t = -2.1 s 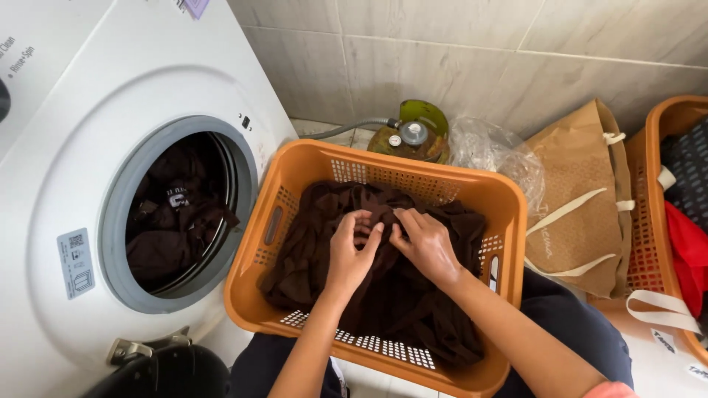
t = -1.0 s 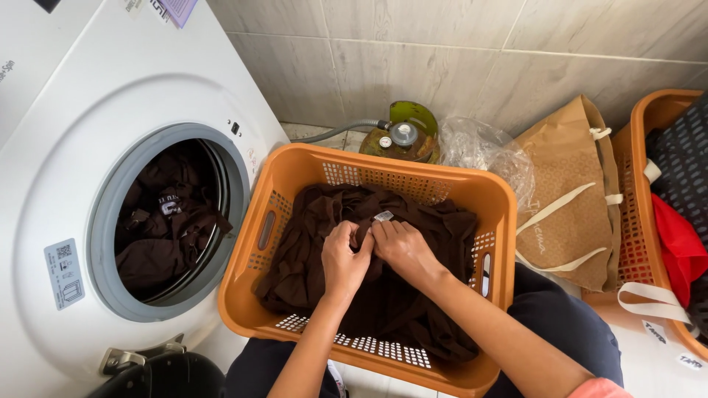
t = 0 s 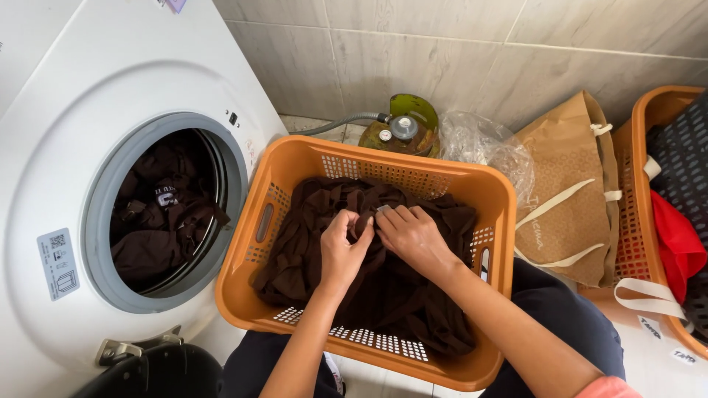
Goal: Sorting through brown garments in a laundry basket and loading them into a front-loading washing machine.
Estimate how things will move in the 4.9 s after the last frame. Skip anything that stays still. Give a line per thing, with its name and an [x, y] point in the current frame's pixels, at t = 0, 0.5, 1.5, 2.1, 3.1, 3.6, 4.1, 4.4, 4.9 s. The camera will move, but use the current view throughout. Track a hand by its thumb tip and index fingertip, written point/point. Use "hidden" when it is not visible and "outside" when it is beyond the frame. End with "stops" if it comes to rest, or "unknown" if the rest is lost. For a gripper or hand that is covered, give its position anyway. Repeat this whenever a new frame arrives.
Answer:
dark brown apron: [374, 252] [367, 250] [359, 244] [384, 245] [343, 276] [357, 242] [401, 207] [419, 234] [343, 247]
left hand: [371, 221]/[362, 229] [345, 208]/[346, 215] [312, 198]/[317, 206] [379, 258]/[364, 236] [275, 191]/[272, 152] [253, 168]/[227, 117] [302, 181]/[275, 144] [376, 226]/[343, 169] [267, 166]/[287, 162]
right hand: [376, 224]/[381, 218] [371, 238]/[376, 234] [360, 265]/[361, 255] [510, 147]/[495, 152] [380, 271]/[371, 240] [449, 191]/[439, 191] [483, 163]/[479, 170] [430, 174]/[420, 181] [408, 241]/[459, 204]

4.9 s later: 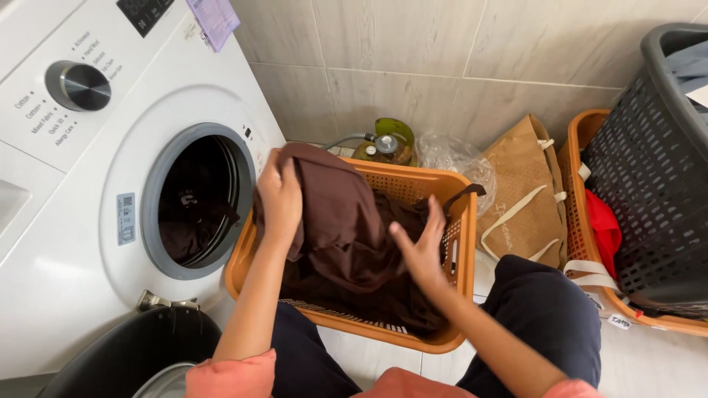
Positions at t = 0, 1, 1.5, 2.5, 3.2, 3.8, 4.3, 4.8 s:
dark brown apron: [341, 221] [384, 201] [380, 171] [366, 254] [369, 260] stops
left hand: [286, 156]/[300, 154] [278, 164]/[267, 149] [258, 106]/[269, 96] [322, 271]/[310, 245] [320, 262]/[312, 238] [318, 281]/[318, 259] [326, 290]/[321, 279] [221, 231]/[208, 235]
right hand: [393, 223]/[432, 194] [495, 153]/[498, 129] [509, 116]/[494, 121] [448, 217]/[468, 180] [415, 246]/[415, 208] [426, 266]/[412, 237] [432, 322]/[412, 298] [385, 292]/[374, 274]

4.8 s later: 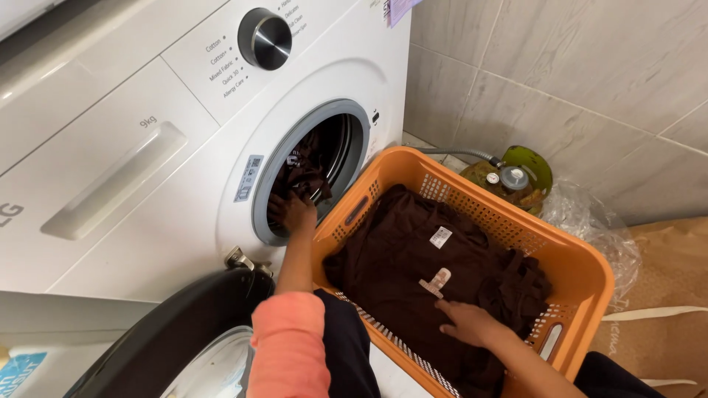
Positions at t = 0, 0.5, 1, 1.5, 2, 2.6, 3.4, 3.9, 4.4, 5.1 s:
dark brown apron: [299, 186] [335, 212] [477, 319] [494, 294] [547, 278] [561, 274] [534, 286] [532, 275] [538, 271] [550, 277]
left hand: [309, 199]/[295, 197] [405, 224]/[395, 235] outside [406, 248]/[398, 262] [468, 189]/[425, 180] [515, 198]/[497, 171] [420, 220]/[452, 245] [476, 231]/[462, 236] [477, 256]/[498, 231] [492, 257]/[496, 234]
right hand: [445, 329]/[438, 305] [439, 256]/[431, 250] [464, 279]/[450, 257] [525, 270]/[529, 259] [565, 261]/[566, 248] [521, 254]/[529, 201] [546, 241]/[558, 236] [554, 244]/[534, 241] [512, 237]/[517, 206] [500, 250]/[505, 216]

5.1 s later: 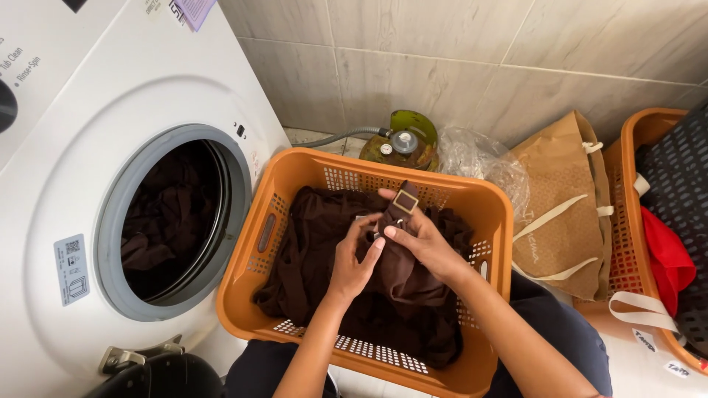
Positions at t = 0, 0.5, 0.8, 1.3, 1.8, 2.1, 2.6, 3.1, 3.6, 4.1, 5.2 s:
dark brown apron: [404, 265] [401, 266] [394, 273] [388, 276] stops
left hand: [383, 241]/[381, 215] [367, 229]/[365, 228] [363, 234]/[357, 219] [372, 237]/[357, 217] [358, 232]/[360, 219] [355, 232]/[361, 218] [364, 234]/[357, 217] [370, 235]/[361, 230] [366, 236]/[364, 215] [369, 241]/[368, 225] [368, 239]/[378, 229]
right hand: [387, 233]/[383, 194] [385, 240]/[385, 209] [384, 229]/[382, 202] [376, 238]/[369, 212] [384, 243]/[369, 218] [373, 250]/[369, 224] [381, 245]/[371, 223] [375, 239]/[372, 230] [374, 236]/[380, 242] [376, 235]/[377, 235] [387, 235]/[380, 224]

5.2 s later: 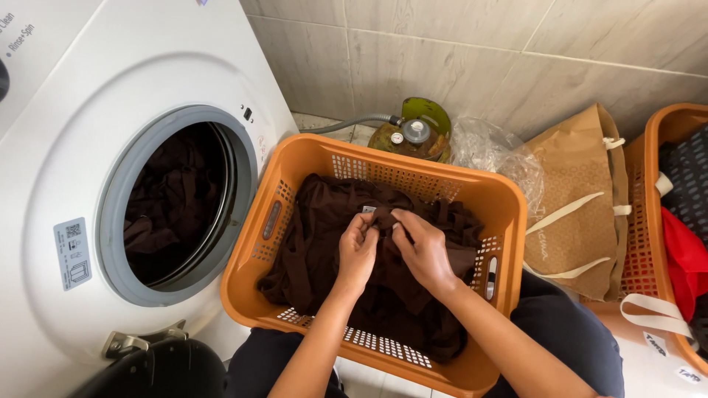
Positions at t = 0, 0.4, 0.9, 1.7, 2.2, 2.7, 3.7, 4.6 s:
left hand: [377, 228]/[387, 217] [368, 226]/[371, 228] [378, 226]/[367, 232] [372, 222]/[377, 217] [362, 215]/[368, 224] [363, 212]/[359, 215] [370, 229]/[375, 226] [378, 234]/[374, 214]
right hand: [397, 224]/[391, 213] [389, 228]/[380, 217] [381, 229]/[386, 227] [401, 219]/[396, 212] [375, 239]/[377, 240] [373, 240]/[373, 230] [390, 220]/[394, 232] [401, 235]/[392, 223]

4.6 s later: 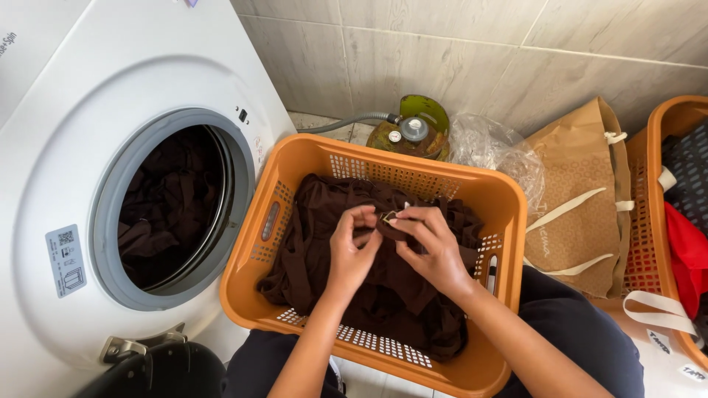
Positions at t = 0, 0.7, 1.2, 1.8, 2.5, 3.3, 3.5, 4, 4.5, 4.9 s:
dark brown apron: [396, 265] [404, 270] [403, 271] [406, 269] [405, 270] [407, 270] [407, 271] [407, 269] [415, 261] [414, 253]
left hand: [378, 233]/[374, 212] [390, 237]/[393, 231] [388, 230]/[393, 234] [402, 235]/[400, 224] [398, 241]/[396, 226] [394, 243]/[397, 240] [390, 238]/[392, 234] [388, 241]/[389, 232] [413, 256]/[401, 210] [391, 235]/[391, 233]
right hand: [401, 234]/[392, 222] [400, 242]/[405, 218] [400, 249]/[398, 234] [406, 240]/[402, 234] [397, 247]/[397, 216] [403, 244]/[398, 238] [397, 259]/[395, 237] [398, 248]/[398, 236] [420, 210]/[410, 210] [447, 195]/[456, 164]

